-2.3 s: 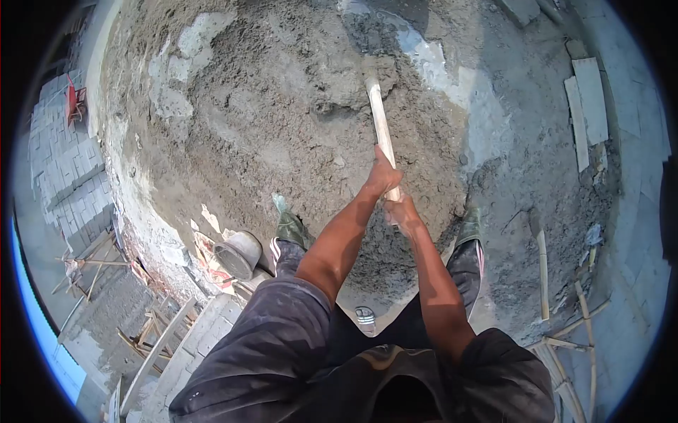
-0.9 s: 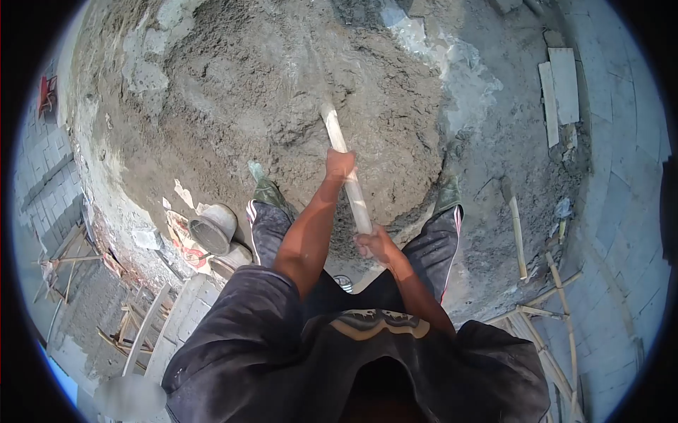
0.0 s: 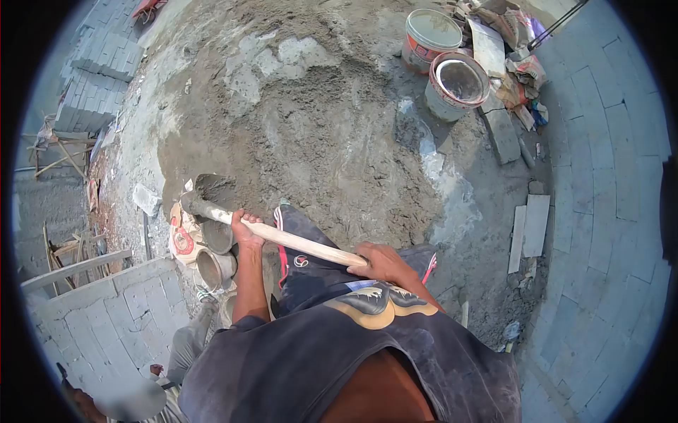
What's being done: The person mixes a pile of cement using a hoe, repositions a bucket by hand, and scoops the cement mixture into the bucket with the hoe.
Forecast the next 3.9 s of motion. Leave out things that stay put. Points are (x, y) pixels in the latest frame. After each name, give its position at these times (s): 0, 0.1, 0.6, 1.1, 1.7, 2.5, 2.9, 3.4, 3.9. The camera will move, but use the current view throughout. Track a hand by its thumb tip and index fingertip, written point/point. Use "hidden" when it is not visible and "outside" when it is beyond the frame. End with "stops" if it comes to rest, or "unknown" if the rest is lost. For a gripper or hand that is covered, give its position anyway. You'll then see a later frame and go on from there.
hoe with a wooden handle: (265, 232) (243, 228) (201, 222) (218, 116) outside (332, 43) (336, 131) (333, 24) (348, 73)
left hand: (241, 209)/(242, 217) (220, 210)/(221, 218) (182, 214)/(180, 217) (207, 96)/(205, 98) outside (339, 46)/(336, 46) (350, 138)/(345, 138) (339, 21)/(336, 23) (349, 85)/(347, 88)
right hand: (352, 270)/(360, 255) (318, 239)/(328, 224) (395, 191)/(402, 187) (344, 130)/(347, 138) (311, 18)/(318, 18) (324, 52)/(325, 55) (304, 141)/(313, 146) (329, 54)/(334, 53) (332, 94)/(339, 97)

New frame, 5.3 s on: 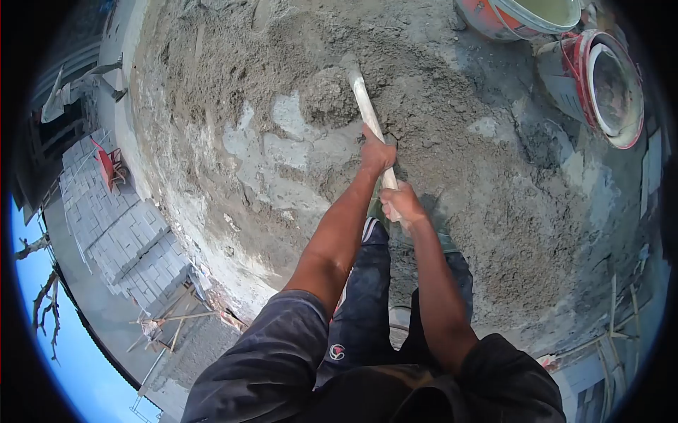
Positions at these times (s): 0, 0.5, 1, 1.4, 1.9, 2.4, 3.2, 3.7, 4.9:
hoe with a wooden handle: (371, 119) (496, 273) (333, 108) (279, 58) (364, 146) (513, 276) (405, 86) (498, 226) (345, 155)
left hand: (387, 148)/(359, 124) (508, 266)/(504, 270) (349, 101)/(344, 107) (292, 77)/(276, 63) (384, 171)/(354, 151) (522, 281)/(518, 282) (414, 91)/(407, 93) (509, 249)/(500, 243) (363, 175)/(351, 168)
right hand: (383, 190)/(384, 188) (469, 369)/(475, 364) (367, 219)/(368, 207) (278, 108)/(281, 110) (382, 213)/(384, 211) (492, 365)/(497, 359) (412, 151)/(411, 144) (493, 300)/(494, 288) (362, 215)/(365, 209)

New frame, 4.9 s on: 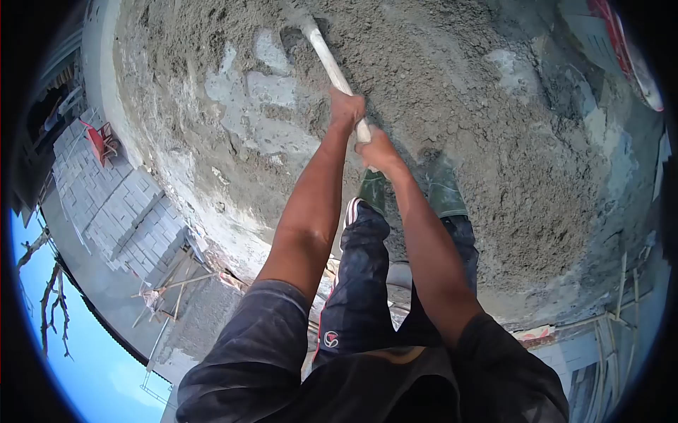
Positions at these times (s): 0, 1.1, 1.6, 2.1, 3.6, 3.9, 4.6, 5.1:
hoe with a wooden handle: (335, 74) (419, 90) (488, 162) (526, 292) (405, 151) (497, 258) (314, 129) (452, 196)
left hand: (358, 100)/(344, 93) (436, 94)/(420, 91) (496, 188)/(471, 162) (534, 311)/(527, 305) (435, 173)/(402, 151) (510, 268)/(506, 269) (340, 139)/(316, 131) (478, 212)/(468, 205)
right hand: (357, 145)/(360, 138) (445, 207)/(446, 185) (485, 244)/(486, 230) (482, 383)/(497, 370) (423, 235)/(422, 229) (475, 358)/(481, 348) (335, 186)/(336, 181) (470, 272)/(473, 267)

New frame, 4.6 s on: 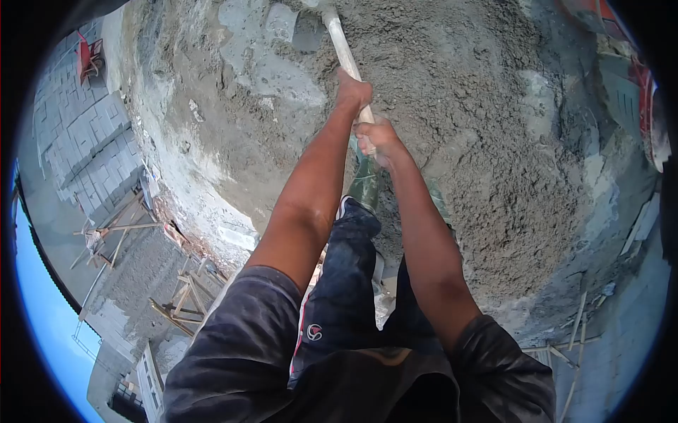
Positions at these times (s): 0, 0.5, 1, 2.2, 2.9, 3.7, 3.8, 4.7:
hoe with a wooden handle: (347, 63) (473, 180) (410, 157) (360, 183) (299, 91) (434, 258) (462, 313) (213, 277)
left hand: (367, 86)/(339, 71) (494, 203)/(480, 195) (426, 172)/(422, 173) (381, 175)/(378, 173) (324, 107)/(294, 93) (444, 224)/(438, 229) (477, 309)/(469, 305) (185, 262)/(186, 272)
right hand: (355, 129)/(355, 125) (479, 263)/(481, 258) (423, 269)/(427, 244) (381, 261)/(381, 254) (322, 186)/(319, 173) (417, 343)/(421, 331) (431, 395)/(435, 381) (353, 406)/(353, 399)

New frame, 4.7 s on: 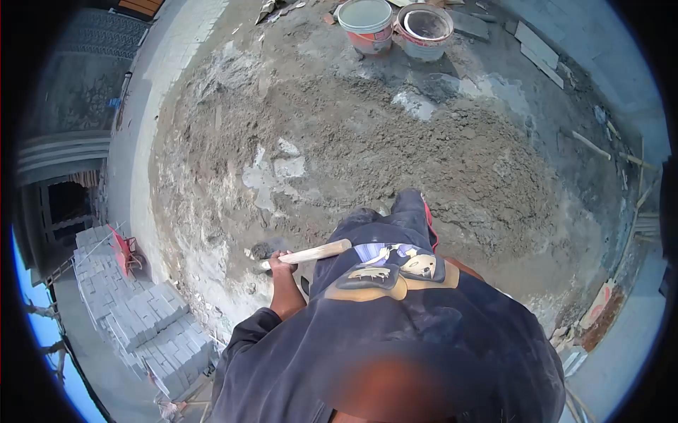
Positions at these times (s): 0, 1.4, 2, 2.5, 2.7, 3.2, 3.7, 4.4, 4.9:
hoe with a wooden handle: (297, 257) (308, 288) (285, 243) (233, 196) (228, 175) (177, 115) (156, 76) (209, 78) (218, 73)
left hand: (277, 252)/(278, 255) (293, 285)/(296, 286) (272, 247)/(275, 248) (228, 188)/(230, 189) (214, 171)/(216, 173) (185, 119)/(186, 121) (157, 72)/(157, 73) (210, 79)/(211, 84) (215, 71)/(221, 77)
right hand: (433, 274)/(430, 272) (383, 232)/(387, 229) (331, 93)/(333, 91) (277, 98)/(283, 97) (254, 93)/(260, 91) (194, 97)/(198, 95) (176, 82)/(178, 76) (206, 91)/(215, 89) (213, 80)/(215, 81)

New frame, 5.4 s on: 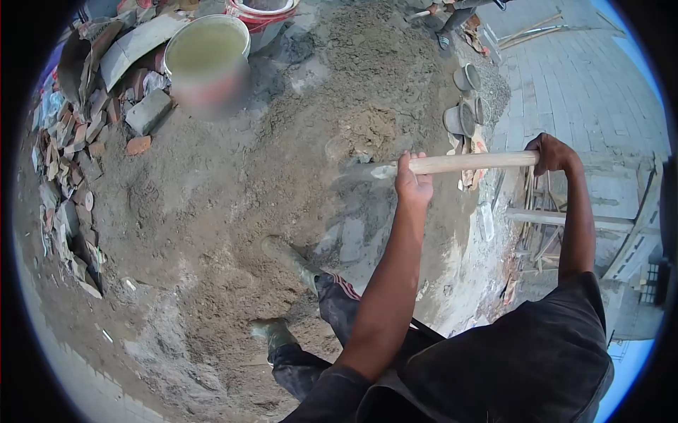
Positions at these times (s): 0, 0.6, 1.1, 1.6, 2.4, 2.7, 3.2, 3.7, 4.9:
hoe with a wooden handle: (440, 164) (227, 414) (219, 406) (224, 366) (376, 185) (242, 381) (192, 415) (207, 371) (227, 411)
left hand: (404, 150)/(407, 154) (210, 419)/(214, 418) (222, 398)/(227, 399) (219, 371)/(228, 357) (337, 187)/(340, 189) (223, 383)/(226, 385) (194, 402)/(198, 411) (207, 363)/(213, 358) (206, 414)/(213, 412)
right hand: (540, 176)/(531, 159) (268, 372)/(259, 372) (239, 395)/(233, 389) (252, 362)/(251, 357) (471, 148)/(463, 143) (293, 345)/(283, 340) (212, 403)/(206, 396) (232, 367)/(233, 362) (276, 381)/(268, 377)

